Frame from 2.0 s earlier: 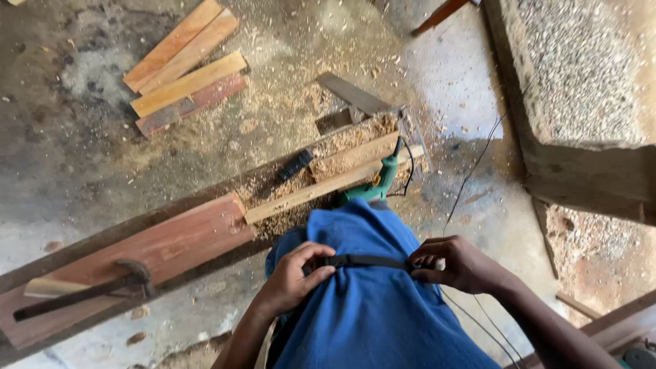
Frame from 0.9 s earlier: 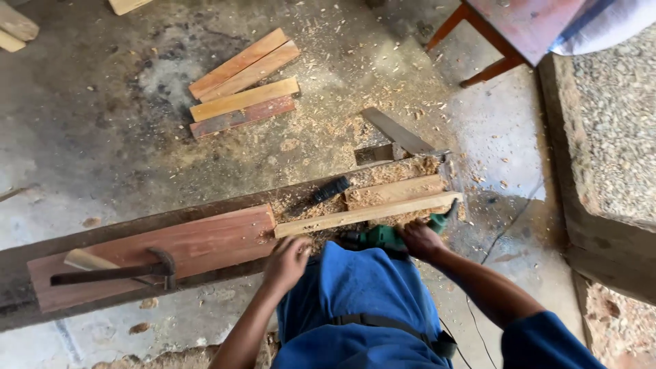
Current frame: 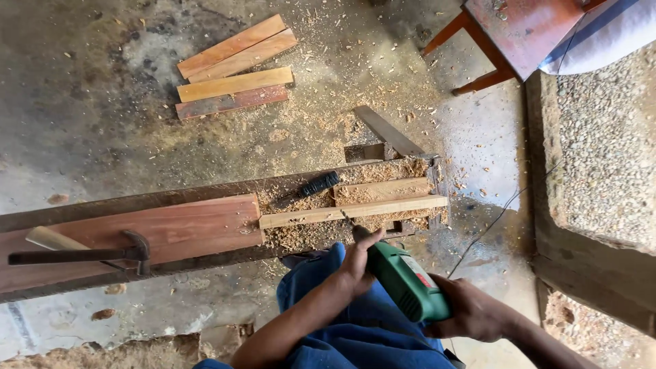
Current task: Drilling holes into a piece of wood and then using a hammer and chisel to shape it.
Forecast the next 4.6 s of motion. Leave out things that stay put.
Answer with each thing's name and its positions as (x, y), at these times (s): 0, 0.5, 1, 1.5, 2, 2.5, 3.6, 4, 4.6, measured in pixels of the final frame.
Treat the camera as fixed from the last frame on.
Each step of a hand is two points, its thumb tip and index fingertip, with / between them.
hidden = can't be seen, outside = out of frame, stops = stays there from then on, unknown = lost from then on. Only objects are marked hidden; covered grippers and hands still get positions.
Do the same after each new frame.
green electric drill: (404, 281) (363, 273) (346, 260) (328, 286) (330, 321) (347, 334) (317, 280) (308, 255) (299, 238)
left hand: (381, 231)/(392, 244) (363, 228)/(375, 235) (340, 218)/(349, 231) (359, 237)/(380, 210) (359, 247)/(380, 218) (364, 252)/(382, 221) (349, 221)/(369, 223) (351, 221)/(366, 223) (357, 220)/(368, 227)
right hand: (429, 337)/(414, 288) (392, 304)/(400, 252) (380, 283)/(385, 234) (368, 254)/(377, 215) (365, 263)/(369, 216) (367, 266)/(375, 219) (375, 293)/(371, 245) (373, 283)/(376, 236) (369, 274)/(372, 230)

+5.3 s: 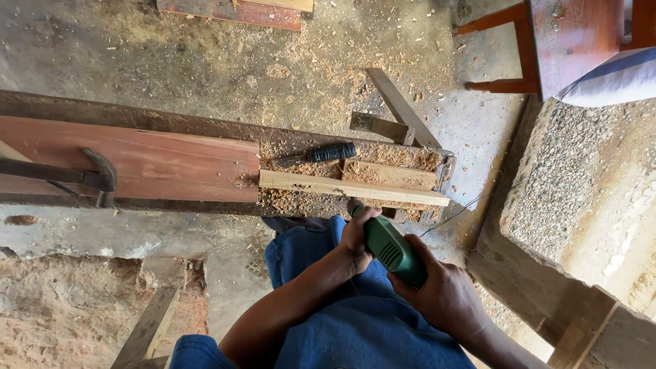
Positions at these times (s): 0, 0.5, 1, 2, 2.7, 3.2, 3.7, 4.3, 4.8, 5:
green electric drill: (391, 247) (383, 242) (371, 239) (375, 239) (377, 236) (455, 232) (420, 253) (402, 260) stops
left hand: (376, 210)/(382, 216) (368, 206)/(378, 213) (356, 206)/(378, 211) (323, 172)/(293, 167) (310, 160)/(293, 140) (350, 215)/(360, 187) (386, 199)/(391, 216) (374, 207)/(383, 220) stops
right hand: (390, 278)/(407, 231) (380, 272)/(396, 225) (379, 273)/(380, 220) (391, 278)/(381, 222) (398, 274)/(385, 220) (462, 284)/(476, 228) (439, 295)/(455, 244) (417, 299)/(424, 244) stops

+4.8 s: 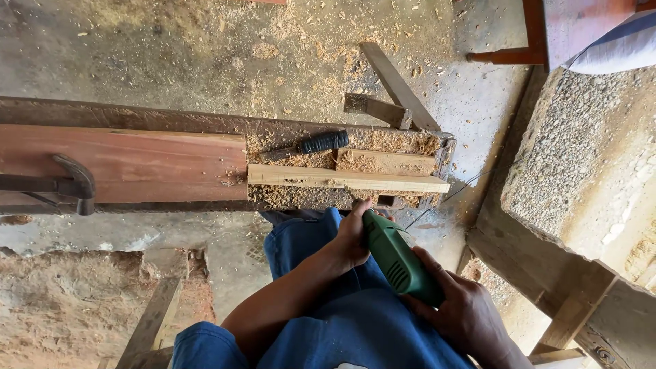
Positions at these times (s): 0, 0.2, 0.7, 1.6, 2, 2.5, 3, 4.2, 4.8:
green electric drill: (394, 255) (395, 254) (394, 253) (401, 248) (401, 245) (393, 240) (390, 237) (384, 236) (393, 245)
left hand: (367, 199)/(375, 212) (367, 199)/(376, 210) (366, 199)/(375, 211) (386, 209)/(390, 215) (383, 206)/(389, 212) (376, 204)/(385, 207) (373, 201)/(387, 205) (318, 148)/(299, 126) (316, 148)/(299, 133)
right hand: (407, 301)/(413, 245) (411, 299)/(415, 242) (409, 296)/(413, 240) (409, 287)/(412, 227) (414, 281)/(413, 221) (404, 276)/(401, 218) (399, 274)/(395, 215) (399, 277)/(389, 223) (413, 291)/(410, 231)

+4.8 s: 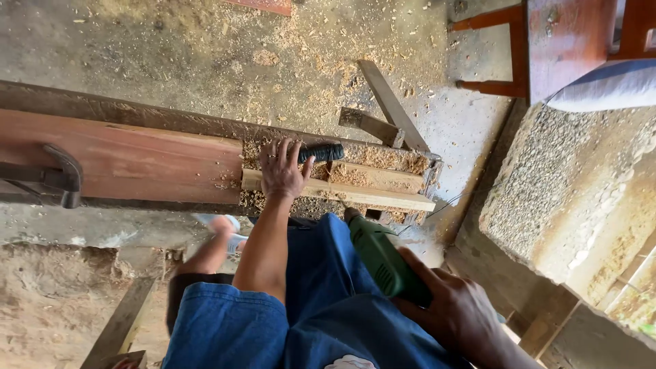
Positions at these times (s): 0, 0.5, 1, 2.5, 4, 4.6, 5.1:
green electric drill: (382, 259) (436, 259) (384, 274) (379, 266) (380, 255) (376, 252) (373, 251)
left hand: (311, 158)/(296, 142) (293, 215)/(292, 183) (357, 208)/(366, 221) (360, 209)/(362, 220) (363, 215)/(374, 217) (358, 212)/(372, 216) (357, 212)/(367, 215)
right hand: (398, 305)/(399, 247) (444, 306)/(469, 258) (400, 326)/(411, 269) (388, 309)/(393, 254) (382, 293)/(387, 236) (378, 290)/(382, 231) (377, 288)/(379, 230)

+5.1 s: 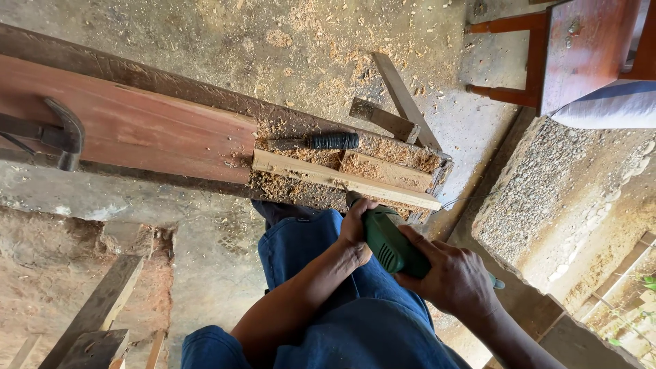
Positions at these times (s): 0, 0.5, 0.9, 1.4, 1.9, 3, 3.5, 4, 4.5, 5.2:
green electric drill: (390, 242) (385, 231) (381, 237) (467, 263) (481, 319) (502, 353) (506, 343) (482, 328) (462, 311) (448, 287)
left hand: (373, 202)/(382, 206) (324, 150)/(300, 136) (319, 142)/(301, 127) (324, 145)/(307, 130) outside/(411, 358) (414, 360)/(413, 337) (399, 337)/(397, 315) (400, 339)/(404, 319) (389, 302)/(383, 271) (451, 303)/(463, 275)
right hand: (395, 279)/(402, 220) (395, 271)/(409, 222) (398, 285)/(399, 228) (478, 309)/(496, 279) (469, 351)/(482, 331) outside/(501, 357) outside/(510, 349) (471, 362)/(496, 335) (452, 348)/(484, 318) (446, 325)/(468, 278)

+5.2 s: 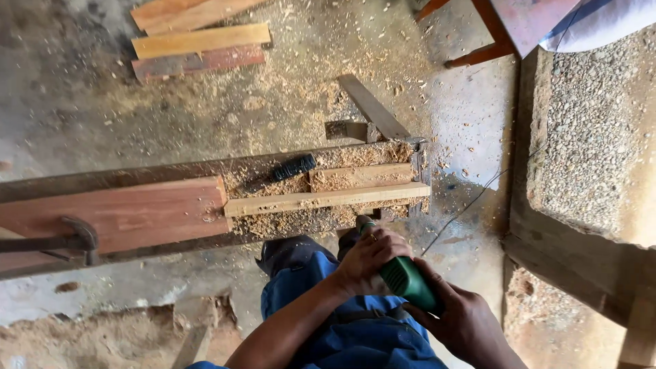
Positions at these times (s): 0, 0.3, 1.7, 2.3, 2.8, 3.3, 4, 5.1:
green electric drill: (400, 271) (394, 258) (391, 252) (388, 248) (377, 247) (374, 246) (364, 238) (453, 253)
left hand: (407, 287)/(409, 253) (398, 273)/(402, 237) (402, 262)/(394, 230) (397, 258)/(387, 225) (387, 246)/(376, 225) (382, 241)/(370, 224) (305, 164)/(282, 153) (387, 242)/(387, 228)
right hand: (411, 313)/(417, 255) (408, 297)/(408, 239) (398, 283)/(398, 229) (394, 278)/(393, 223) (385, 276)/(384, 223) (379, 273)/(372, 223) (395, 278)/(384, 230) (464, 297)/(489, 254)

